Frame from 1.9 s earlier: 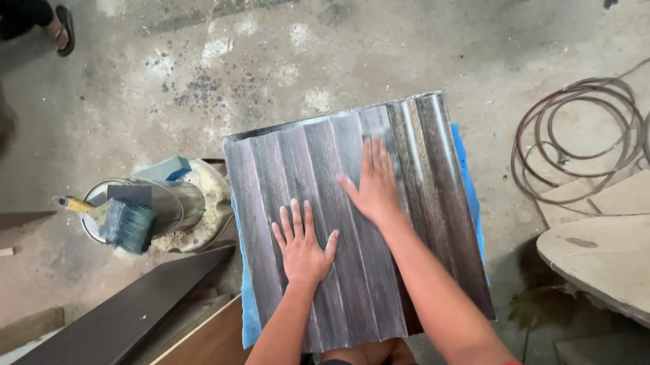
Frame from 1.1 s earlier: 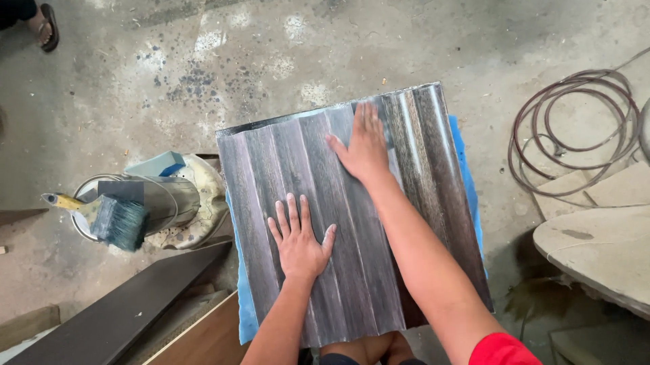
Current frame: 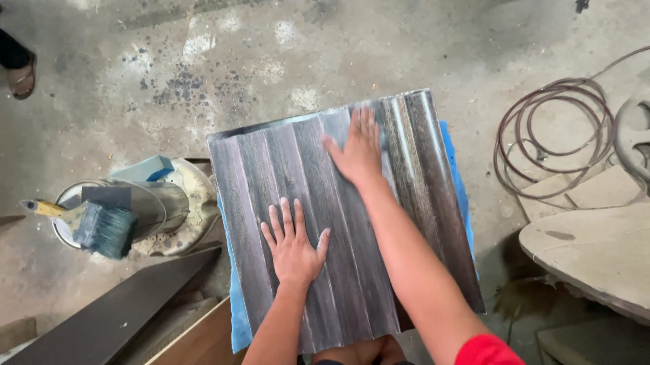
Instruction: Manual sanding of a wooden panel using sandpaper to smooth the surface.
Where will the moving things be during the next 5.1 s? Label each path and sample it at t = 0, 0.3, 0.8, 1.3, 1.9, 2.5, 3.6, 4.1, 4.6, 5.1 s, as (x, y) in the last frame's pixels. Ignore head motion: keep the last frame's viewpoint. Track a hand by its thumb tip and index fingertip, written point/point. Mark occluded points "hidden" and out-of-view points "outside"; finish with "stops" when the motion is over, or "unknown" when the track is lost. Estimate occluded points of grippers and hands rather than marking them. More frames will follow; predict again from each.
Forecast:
small dark gray sandpaper piece: (364, 119) (367, 137) (366, 138) (365, 135) (365, 114) (369, 141) (362, 113) (362, 131) (358, 121) (361, 119)
right hand: (319, 140)/(356, 112) (322, 157)/(359, 130) (337, 177)/(356, 137) (331, 168)/(357, 130) (336, 157)/(357, 116) (337, 184)/(362, 142) (351, 133)/(352, 112) (353, 152)/(354, 133) (347, 138)/(348, 117) (349, 140)/(353, 116)

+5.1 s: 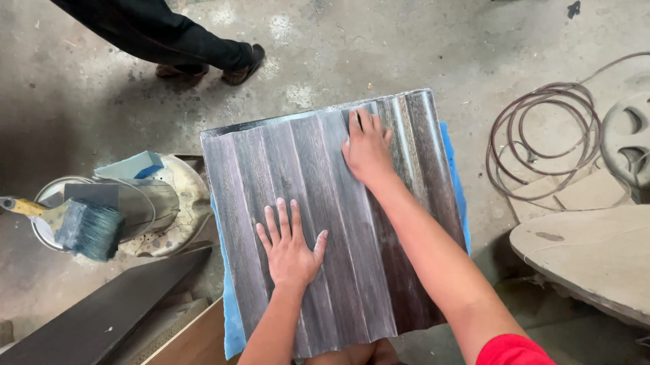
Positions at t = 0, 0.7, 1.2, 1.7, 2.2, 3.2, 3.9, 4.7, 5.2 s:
small dark gray sandpaper piece: (360, 120) (360, 119) (359, 114) (366, 136) (368, 135) (369, 143) (366, 132) (373, 158) (374, 162)
right hand: (347, 141)/(352, 116) (349, 141)/(351, 118) (348, 134)/(350, 111) (354, 155)/(358, 134) (357, 151)/(361, 133) (360, 160)/(361, 141) (352, 145)/(357, 124) (346, 197)/(363, 154) (345, 196)/(363, 159)

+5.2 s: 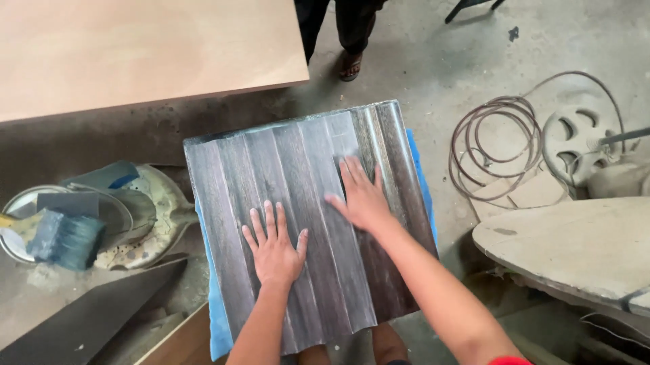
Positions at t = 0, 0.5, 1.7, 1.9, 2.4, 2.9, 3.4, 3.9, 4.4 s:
small dark gray sandpaper piece: (350, 167) (348, 159) (363, 213) (348, 156) (349, 162) (348, 154) (340, 127) (340, 127) (344, 143)
right hand: (325, 199)/(341, 165) (320, 187)/(338, 153) (337, 255)/(354, 213) (320, 190)/(339, 153) (321, 194)/(340, 158) (318, 183)/(337, 147) (313, 157)/(331, 121) (311, 159)/(330, 124) (314, 177)/(335, 140)

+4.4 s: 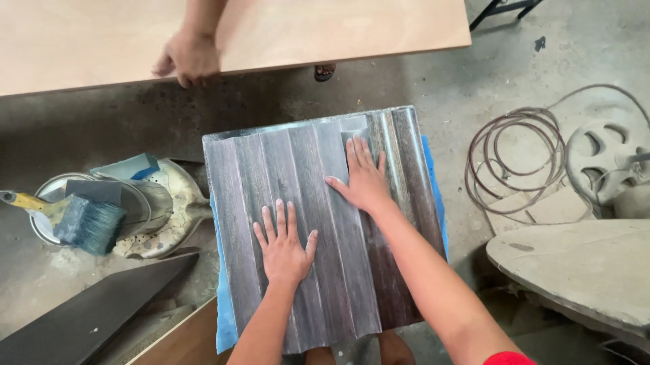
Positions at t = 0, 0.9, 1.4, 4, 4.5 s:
small dark gray sandpaper piece: (357, 146) (369, 206) (367, 202) hidden (388, 302)
right hand: (326, 178)/(348, 143) (341, 242)/(360, 204) (334, 238)/(357, 198) unknown

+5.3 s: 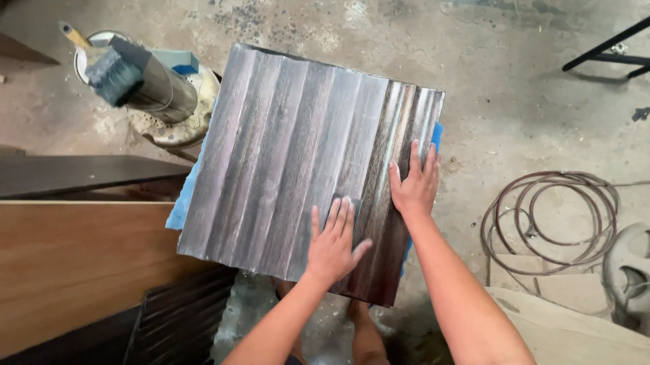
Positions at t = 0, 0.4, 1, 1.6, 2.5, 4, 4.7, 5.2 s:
small dark gray sandpaper piece: (341, 213) (347, 195) (339, 227) (342, 190) (345, 193) (350, 191) (349, 194) (355, 169)
left hand: (371, 243)/(352, 208) (386, 245)/(354, 191) (374, 280)/(346, 223) (376, 232)/(349, 183) (388, 232)/(353, 188) (389, 238)/(359, 188) (387, 241)/(358, 190) (396, 219)/(365, 168)

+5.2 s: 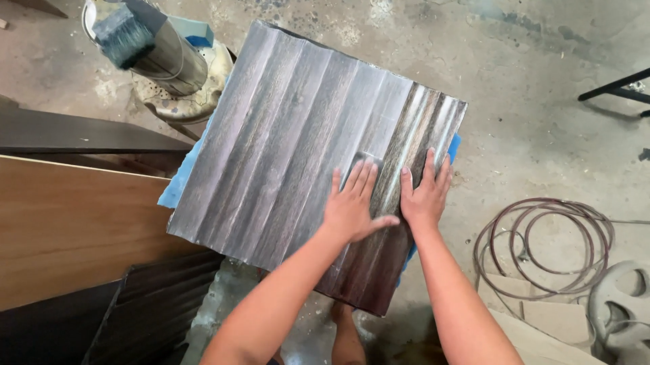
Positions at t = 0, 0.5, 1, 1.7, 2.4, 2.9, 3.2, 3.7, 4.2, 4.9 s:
small dark gray sandpaper piece: (364, 168) (366, 168) (356, 193) (350, 203) (341, 219) (342, 223) (352, 192) (343, 214) (343, 216) (358, 177)
left hand: (399, 226)/(374, 168) (395, 225)/(375, 169) (386, 250)/(368, 190) (381, 268)/(358, 203) (372, 279)/(352, 219) (375, 281)/(350, 222) (386, 252)/(362, 192) (377, 278)/(352, 215) (374, 278)/(350, 218) (392, 238)/(369, 177)

